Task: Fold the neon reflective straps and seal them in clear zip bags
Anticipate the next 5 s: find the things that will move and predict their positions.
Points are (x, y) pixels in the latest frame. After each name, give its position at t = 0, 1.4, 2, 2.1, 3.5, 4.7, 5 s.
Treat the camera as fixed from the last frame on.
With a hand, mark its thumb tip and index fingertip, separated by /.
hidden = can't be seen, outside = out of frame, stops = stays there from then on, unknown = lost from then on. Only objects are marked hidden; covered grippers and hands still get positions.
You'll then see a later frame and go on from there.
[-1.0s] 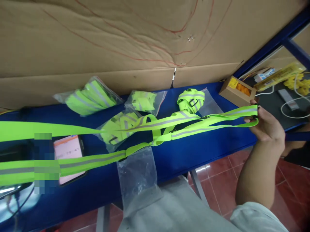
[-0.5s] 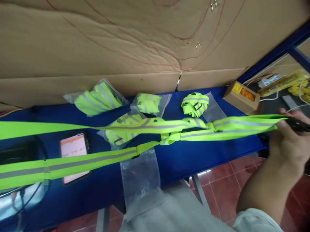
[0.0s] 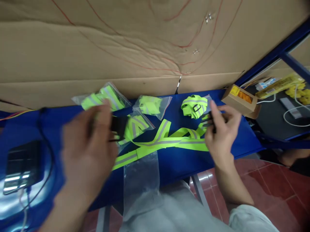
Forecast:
neon reflective strap with black buckles: (162, 140) (131, 104) (138, 109) (141, 106) (153, 114) (148, 115) (140, 116)
left hand: (119, 134)/(117, 102) (133, 91)/(95, 45) (141, 95)/(109, 56) (142, 92)/(123, 66) (164, 125)/(166, 121) (157, 131)/(164, 130) (153, 125)/(157, 127)
right hand: (213, 125)/(213, 101) (137, 100)/(135, 97) (147, 91)/(142, 103) (148, 82)/(145, 99) (149, 89)/(149, 86) (146, 89)/(144, 93) (134, 115)/(134, 93)

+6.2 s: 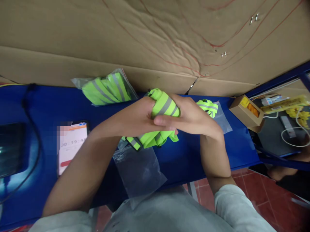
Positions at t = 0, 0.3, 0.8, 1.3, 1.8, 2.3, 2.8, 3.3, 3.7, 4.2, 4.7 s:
neon reflective strap with black buckles: (162, 115) (174, 109) (185, 108) (184, 98) (167, 105) (166, 97) (187, 85) (195, 76) (183, 83) (177, 79) (173, 108)
left hand: (177, 129)/(175, 128) (182, 136)/(187, 130) (178, 141)/(179, 130) (173, 127)/(171, 119) (171, 126)/(162, 120) (171, 121)/(167, 114) (163, 104)/(163, 83) (155, 93)/(152, 71) (155, 93)/(158, 89) (180, 105)/(175, 77) unknown
right hand: (154, 119)/(154, 104) (163, 106)/(164, 82) (178, 96)/(178, 100) (181, 101)/(180, 87) (173, 84)/(164, 85) (152, 107)/(157, 78) (180, 84)/(187, 63) (200, 71)/(197, 64) (201, 68)/(177, 71) (179, 78)/(181, 71) (171, 123)/(172, 103)

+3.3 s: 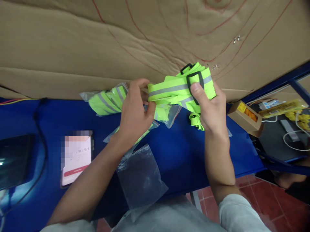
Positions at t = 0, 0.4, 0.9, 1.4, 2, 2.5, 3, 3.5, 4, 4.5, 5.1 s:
neon reflective strap with black buckles: (189, 88) (179, 95) (173, 93) (170, 118) (183, 147) (194, 167) (185, 172) (182, 168) (171, 168) (163, 174) (130, 180)
clear zip bag: (141, 180) (141, 180) (141, 180) (141, 180) (152, 177) (154, 175) (157, 172) (150, 170) (138, 180) (133, 182) (134, 180)
left hand: (155, 103)/(151, 86) (154, 104)/(157, 100) (176, 115)/(171, 91) unknown
right hand: (192, 85)/(190, 78) (194, 82)/(174, 84) (174, 93)/(176, 85) (167, 132)/(169, 113) (181, 151)/(186, 137) (197, 167)/(195, 157) (182, 173)/(178, 163) (181, 170)/(179, 157) (168, 160)/(174, 154) (161, 175)/(161, 160) (159, 186)/(151, 171)

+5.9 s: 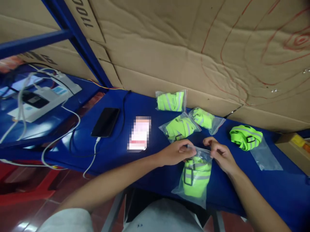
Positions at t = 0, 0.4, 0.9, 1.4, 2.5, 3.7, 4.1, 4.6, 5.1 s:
neon reflective strap with black buckles: (196, 177) (194, 174) (190, 169) (190, 168) (191, 175) (189, 174) (189, 174) (188, 177) (187, 182)
clear zip bag: (195, 175) (194, 170) (190, 165) (191, 166) (191, 172) (189, 172) (189, 173) (188, 175) (188, 180)
left hand: (199, 151)/(196, 152) (197, 149)/(197, 144) (189, 137)/(192, 140) (191, 141)/(192, 145) (190, 147)/(197, 150) (191, 153)/(193, 155) (192, 156)/(195, 159) (192, 158)/(195, 161) (192, 160)/(197, 165)
right hand: (211, 151)/(212, 158) (212, 146)/(211, 149) (208, 146)/(202, 150) (208, 146)/(204, 147) (201, 154)/(202, 156) (195, 158)/(196, 158) (201, 158)/(199, 154) (201, 162)/(196, 158) (196, 161)/(197, 167)

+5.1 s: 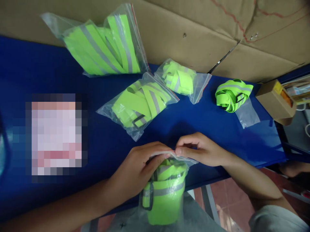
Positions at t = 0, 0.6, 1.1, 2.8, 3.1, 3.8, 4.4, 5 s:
neon reflective strap with black buckles: (164, 193) (165, 199) (165, 199) (173, 182) (184, 164) (207, 106) (198, 111) (198, 111)
clear zip bag: (164, 189) (165, 194) (165, 194) (171, 175) (180, 158) (209, 103) (200, 108) (200, 108)
left hand: (169, 153)/(177, 157) (172, 157)/(175, 165) (171, 157)/(177, 164) (153, 139)/(164, 144) (147, 134)/(156, 123) (164, 170)/(179, 172) (154, 133)/(156, 109) (141, 124)/(152, 104)
right hand: (175, 154)/(178, 158) (174, 162)/(175, 156) (176, 162)/(180, 161) (192, 143)/(191, 142) (198, 122)/(193, 125) (238, 95)/(242, 97) (234, 107)/(231, 106) (217, 105)/(228, 85)

